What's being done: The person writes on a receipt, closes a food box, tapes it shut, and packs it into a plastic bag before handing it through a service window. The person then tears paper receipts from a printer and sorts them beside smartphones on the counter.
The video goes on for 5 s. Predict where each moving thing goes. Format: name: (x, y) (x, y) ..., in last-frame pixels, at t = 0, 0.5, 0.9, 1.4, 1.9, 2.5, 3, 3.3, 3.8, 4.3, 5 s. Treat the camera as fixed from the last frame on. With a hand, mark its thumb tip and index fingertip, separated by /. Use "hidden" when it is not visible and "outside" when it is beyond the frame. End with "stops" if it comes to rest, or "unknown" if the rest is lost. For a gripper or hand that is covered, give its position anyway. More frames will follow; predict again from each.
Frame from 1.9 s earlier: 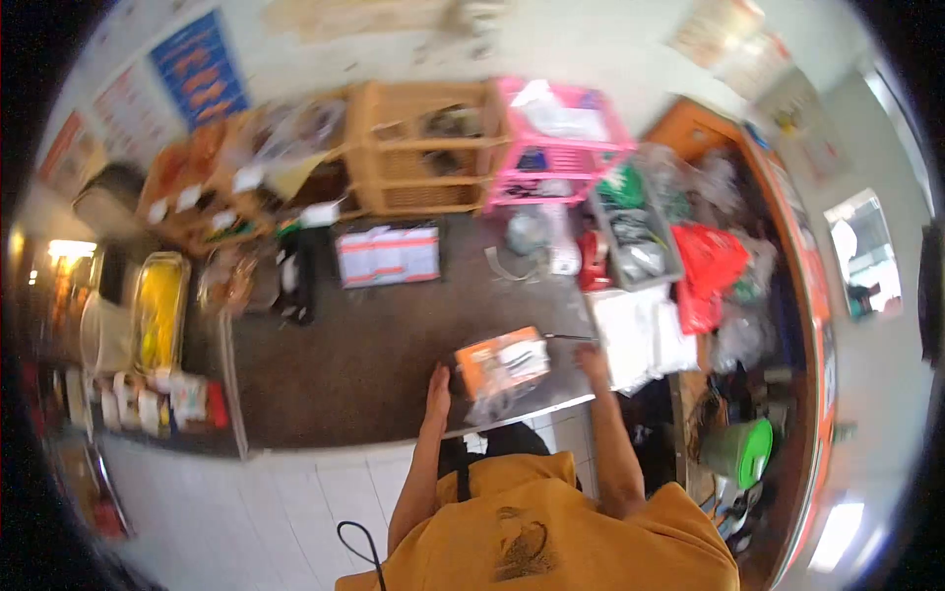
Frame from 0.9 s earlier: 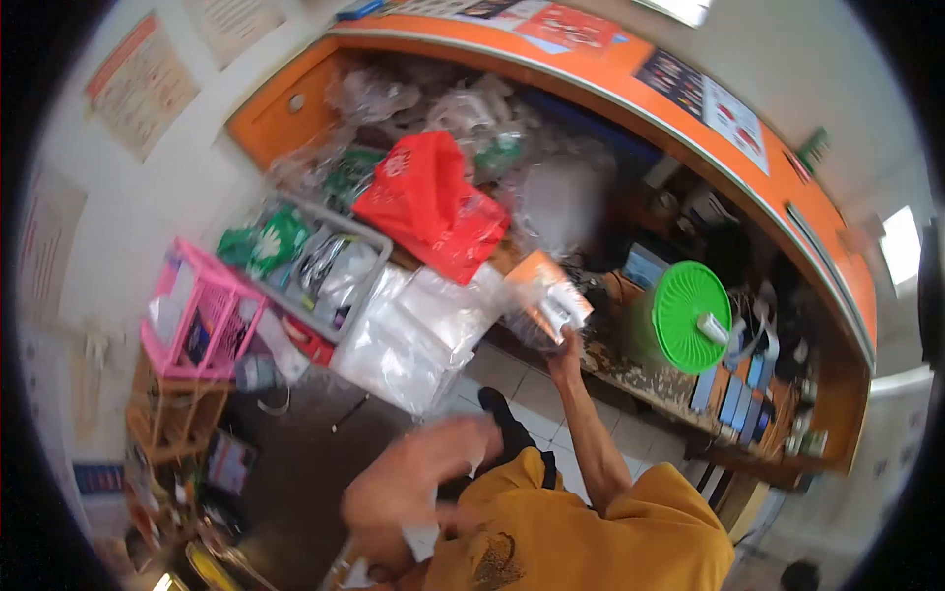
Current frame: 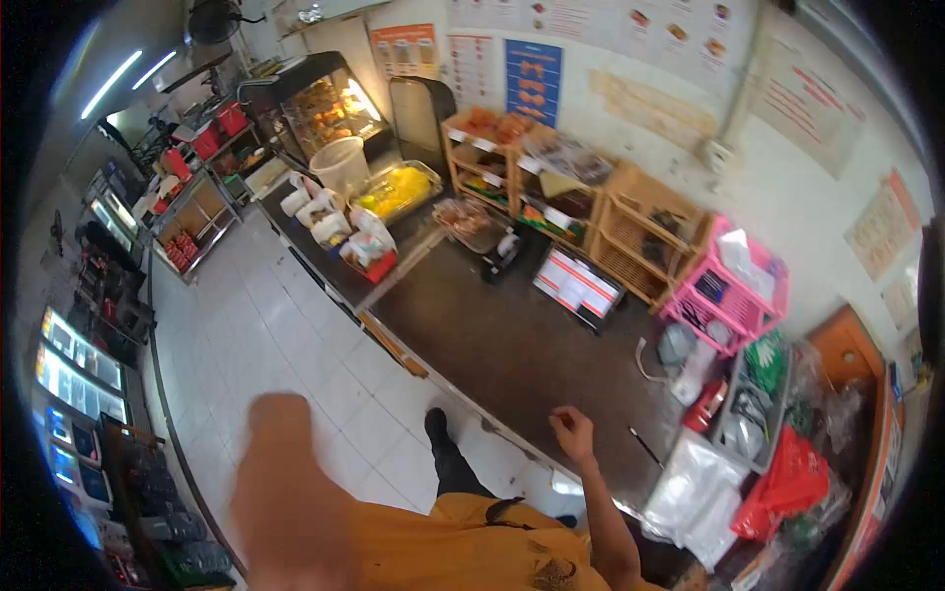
red and white food box: (371, 253) (371, 253) (371, 253) (406, 284) (510, 349) stops
printed paper receipt: (365, 233) (375, 224) (339, 277) (348, 281) (554, 357) (577, 408) stops
black pen: (645, 446) (645, 446) (645, 446) (645, 446) (645, 446) (645, 446) (587, 375) (521, 329) (640, 425) (580, 440) (589, 436)
small white printed packet: hidden hidden (360, 238) (390, 278) (507, 351) (507, 351) (507, 351) (506, 342) (621, 401) stops
left hand: (457, 527)/(505, 525) (329, 323)/(338, 326) (332, 268)/(337, 269) (343, 271)/(347, 271) (548, 351)/(552, 342) (570, 412)/(576, 393) (568, 422)/(574, 392) stops
right hand: (556, 417)/(557, 414) (366, 222)/(375, 226) (368, 267)/(374, 277) (430, 285)/(436, 286) (562, 371)/(555, 377) (582, 440)/(586, 449) (582, 387)/(590, 382) (520, 337)/(531, 344) (647, 412)/(636, 414) (578, 426)/(583, 422) (582, 423)/(585, 423)

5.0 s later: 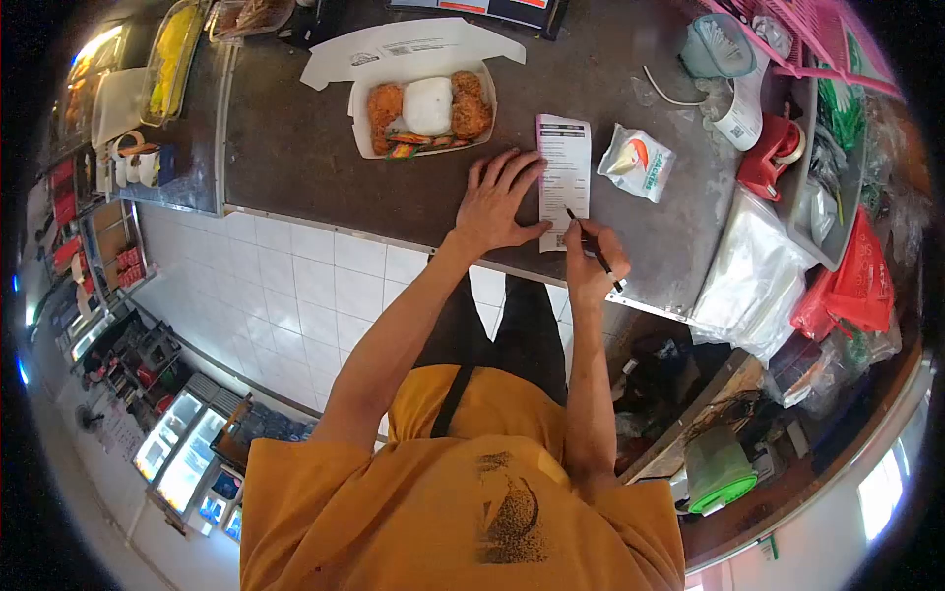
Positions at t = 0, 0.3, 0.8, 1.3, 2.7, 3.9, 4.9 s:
red and white food box: (424, 112) (424, 112) (424, 112) (424, 112) (417, 126) (379, 164) (358, 168)
black pen: (594, 250) (579, 248) (573, 242) (571, 236) (579, 195) stops
left hand: (545, 226)/(543, 164) (545, 226)/(543, 164) (542, 226)/(545, 164) (542, 226)/(545, 164) (335, 141)/(338, 133) (315, 171)/(321, 158) (329, 199)/(343, 121)
right hand: (576, 225)/(581, 223) (566, 226)/(572, 223) (563, 219)/(566, 213) (560, 213)/(564, 210) (452, 138)/(464, 141) (440, 190)/(442, 171) (390, 220)/(375, 151)

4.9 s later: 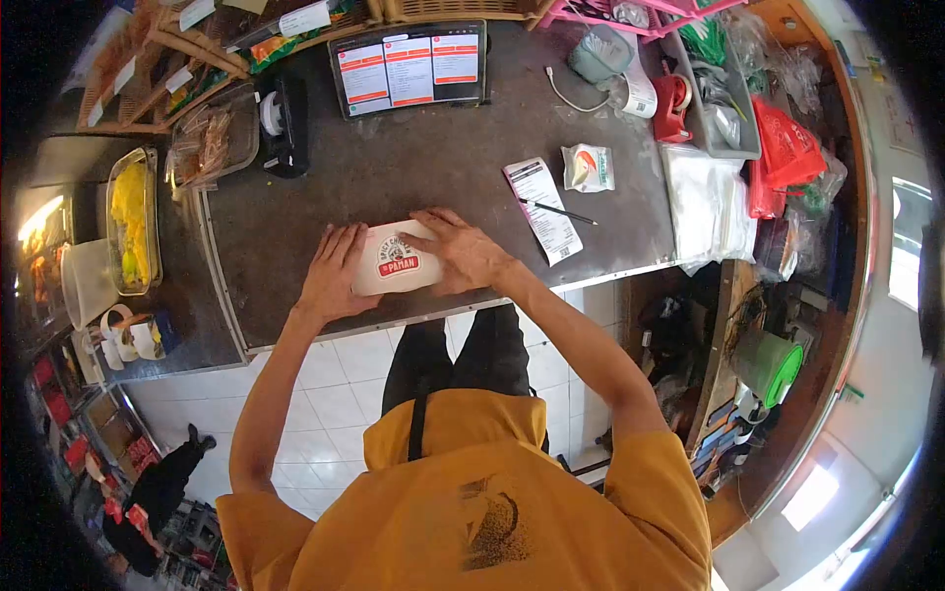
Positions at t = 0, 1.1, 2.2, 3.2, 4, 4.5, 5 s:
red and white food box: (399, 257) (414, 257) (404, 230) stops
left hand: (371, 297)/(361, 226) (395, 299)/(386, 278) (405, 266)/(397, 236) (715, 240)/(722, 231) (748, 261)/(752, 257) (746, 252)/(763, 236) (731, 240)/(743, 222)
right hand: (435, 291)/(403, 240) (258, 141)/(278, 158) (430, 258)/(435, 269) (738, 254)/(734, 246) (739, 245)/(740, 243) (732, 234)/(732, 231) (761, 238)/(763, 235)

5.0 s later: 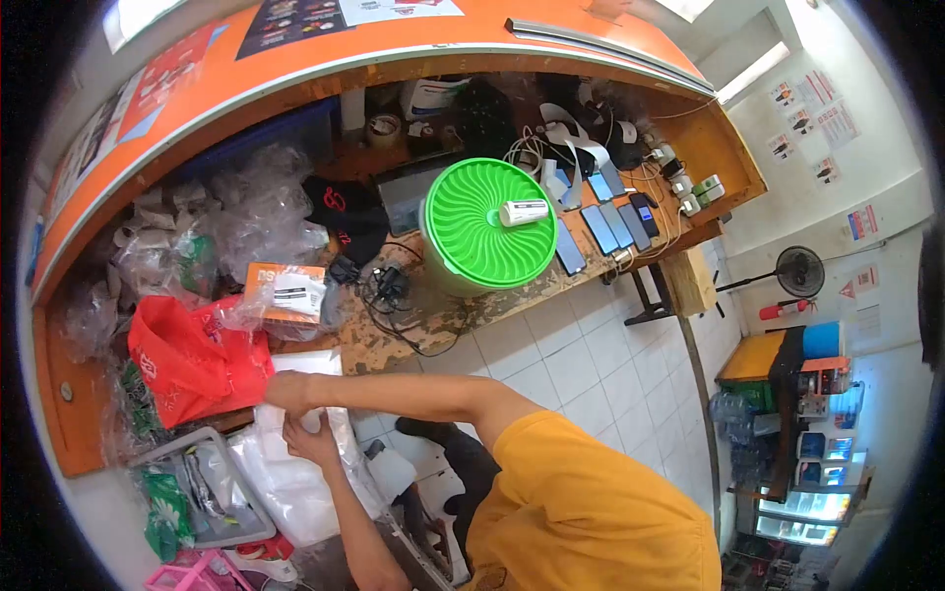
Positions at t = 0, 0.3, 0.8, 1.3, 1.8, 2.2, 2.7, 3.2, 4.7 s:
clear plastic bag: (300, 421) (300, 421) (290, 456) (283, 448) (382, 564) outside outside outside outside
clear plastic bag: hidden hidden hidden (310, 350) (303, 426) (291, 400) stops
left hand: (320, 418)/(290, 410) (320, 415)/(289, 407) (295, 418)/(282, 409) (247, 510)/(243, 458) outside/(363, 573) outside outside outside outside
right hand: (293, 412)/(288, 405) (305, 411)/(304, 409) (301, 437)/(286, 429) (253, 365)/(258, 382) (247, 383)/(256, 388) outside/(334, 586) outside outside outside

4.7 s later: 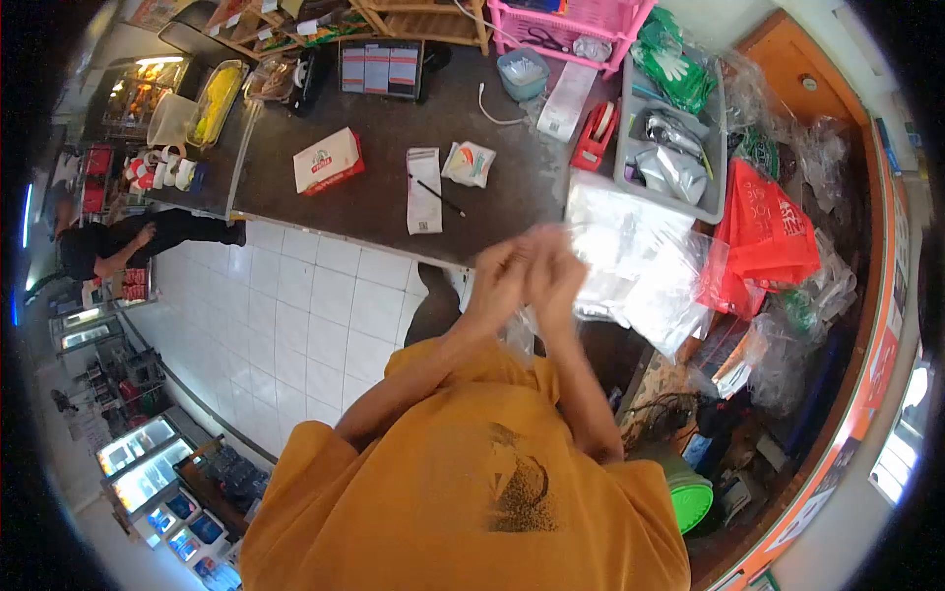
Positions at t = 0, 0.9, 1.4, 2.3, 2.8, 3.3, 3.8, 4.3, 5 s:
red and white food box: (328, 161) (328, 161) (328, 161) (328, 161) (328, 161) (319, 162) (349, 210) (328, 215) (333, 179)
clear plastic bag: (521, 303) (539, 265) (527, 264) (520, 232) (450, 239) (249, 239) (237, 169) (311, 175) (284, 177)
left hand: (528, 245)/(537, 252) (535, 256)/(533, 255) (508, 252)/(503, 252) (437, 206)/(424, 205) (418, 243)/(416, 223) (221, 264)/(223, 267) (256, 174)/(263, 154) (267, 184)/(277, 172) (261, 201)/(246, 189)
right hand: (529, 244)/(526, 254) (550, 216)/(565, 222) (567, 247)/(566, 237) (608, 247)/(620, 228) (495, 252)/(484, 222) (308, 179)/(289, 130) (317, 222)/(316, 159) (313, 227)/(300, 188) (306, 201)/(333, 153)

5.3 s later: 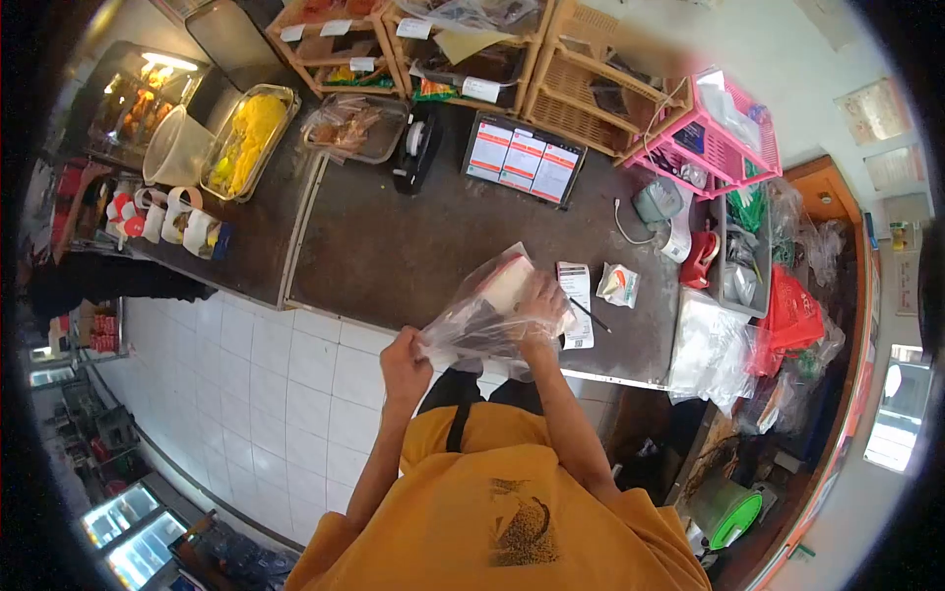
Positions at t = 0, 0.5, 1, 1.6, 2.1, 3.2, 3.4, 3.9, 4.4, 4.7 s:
red and white food box: (523, 293) (523, 336) (513, 309) (513, 318) stops
clear plastic bag: (487, 313) (509, 335) (534, 318) (517, 317) (496, 321) (500, 317) (507, 318) (524, 316) (529, 343) (552, 341)
left hand: (421, 358)/(422, 343) (480, 349)/(473, 312) (466, 339)/(450, 294) (447, 317)/(432, 305) (424, 316)/(410, 307) (458, 346)/(434, 299) (455, 344)/(438, 296) (465, 331)/(448, 291) (446, 355)/(435, 314) (446, 352)/(432, 315)
right hand: (512, 302)/(543, 271) (496, 339)/(513, 303) (490, 320)/(484, 291) (747, 290)/(750, 288) (768, 294)/(773, 288) (442, 310)/(440, 301) (435, 330)/(429, 314) (459, 313)/(456, 295) (556, 385)/(558, 359) (627, 387)/(623, 365)

